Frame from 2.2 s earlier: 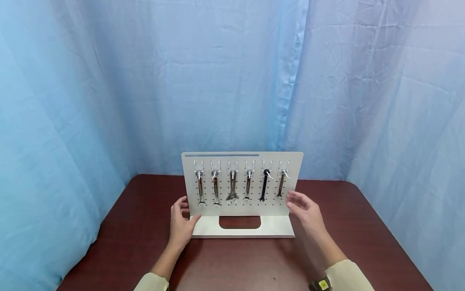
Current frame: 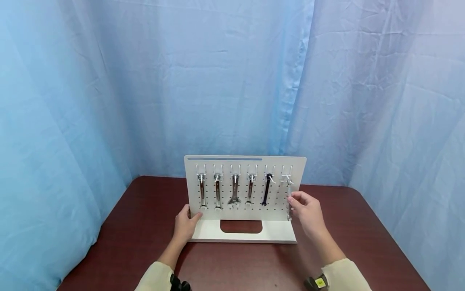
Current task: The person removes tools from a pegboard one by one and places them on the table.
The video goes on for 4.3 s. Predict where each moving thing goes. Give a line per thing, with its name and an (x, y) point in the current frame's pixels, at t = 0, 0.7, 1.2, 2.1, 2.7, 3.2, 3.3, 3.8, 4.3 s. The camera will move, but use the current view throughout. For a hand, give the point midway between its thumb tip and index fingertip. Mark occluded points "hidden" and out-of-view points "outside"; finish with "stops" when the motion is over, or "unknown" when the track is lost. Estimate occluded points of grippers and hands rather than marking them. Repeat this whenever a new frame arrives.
small silver combination wrench: (289, 200) (298, 205) (304, 206) (305, 223) (304, 230) (302, 232) stops
right hand: (291, 196) (297, 199) (304, 202) (307, 219) (305, 226) (305, 228) (305, 229) (305, 226) (292, 208)

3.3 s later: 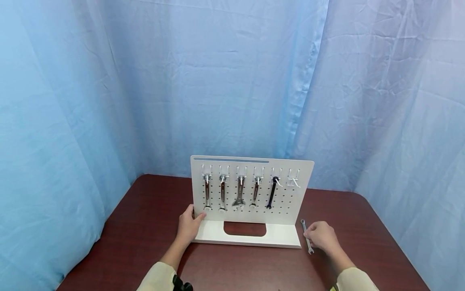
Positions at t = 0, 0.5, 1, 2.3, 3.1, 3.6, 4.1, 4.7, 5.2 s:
purple combination wrench: (272, 193) (272, 193) (272, 193) (268, 198) (276, 204) (278, 208) (282, 211) (288, 215) (314, 220)
right hand: (310, 234) (310, 231) (297, 212) (274, 192) (279, 197) (281, 201) (283, 203) (289, 206) (314, 211)

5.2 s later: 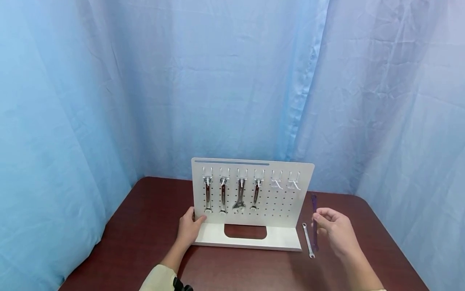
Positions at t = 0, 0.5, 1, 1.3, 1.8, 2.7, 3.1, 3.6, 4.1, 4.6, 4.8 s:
purple combination wrench: (315, 222) (317, 235) (318, 246) (317, 245) (318, 244) stops
right hand: (314, 214) (316, 228) (318, 238) (318, 238) (319, 236) (319, 233) (318, 230) (299, 214) (275, 202) (263, 195) (261, 194)

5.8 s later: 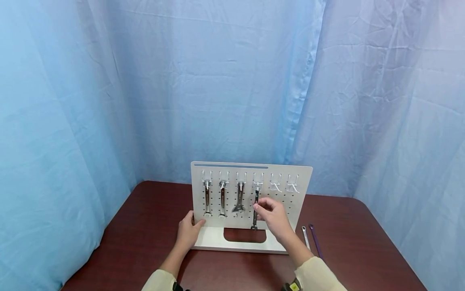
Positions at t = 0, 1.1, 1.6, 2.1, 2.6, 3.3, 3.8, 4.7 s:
medium silver combination wrench: (255, 209) (260, 216) (283, 221) (317, 226) (325, 238) (326, 244) stops
right hand: (257, 204) (260, 208) (283, 211) (317, 215) (326, 231) (328, 239) (327, 238) (292, 216)

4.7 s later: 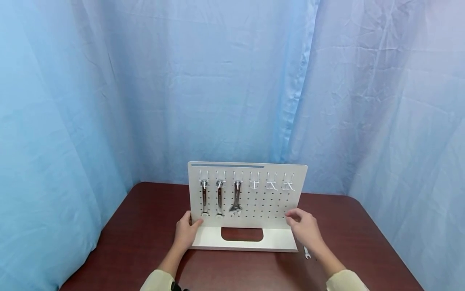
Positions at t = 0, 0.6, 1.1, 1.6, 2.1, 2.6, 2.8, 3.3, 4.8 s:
silver adjustable wrench: (236, 198) (236, 198) (233, 199) (234, 204) (235, 210) (235, 214) (235, 214) (236, 216) (323, 229)
right hand: (289, 214) (253, 206) (239, 202) (235, 206) (237, 212) (237, 214) (236, 214) (238, 216) (321, 224)

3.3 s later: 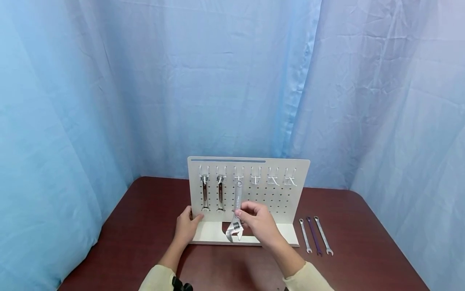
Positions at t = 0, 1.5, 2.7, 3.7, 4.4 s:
silver adjustable wrench: (238, 212) (325, 224) (338, 237) stops
right hand: (239, 212) (323, 220) (340, 234) (333, 223) (262, 206)

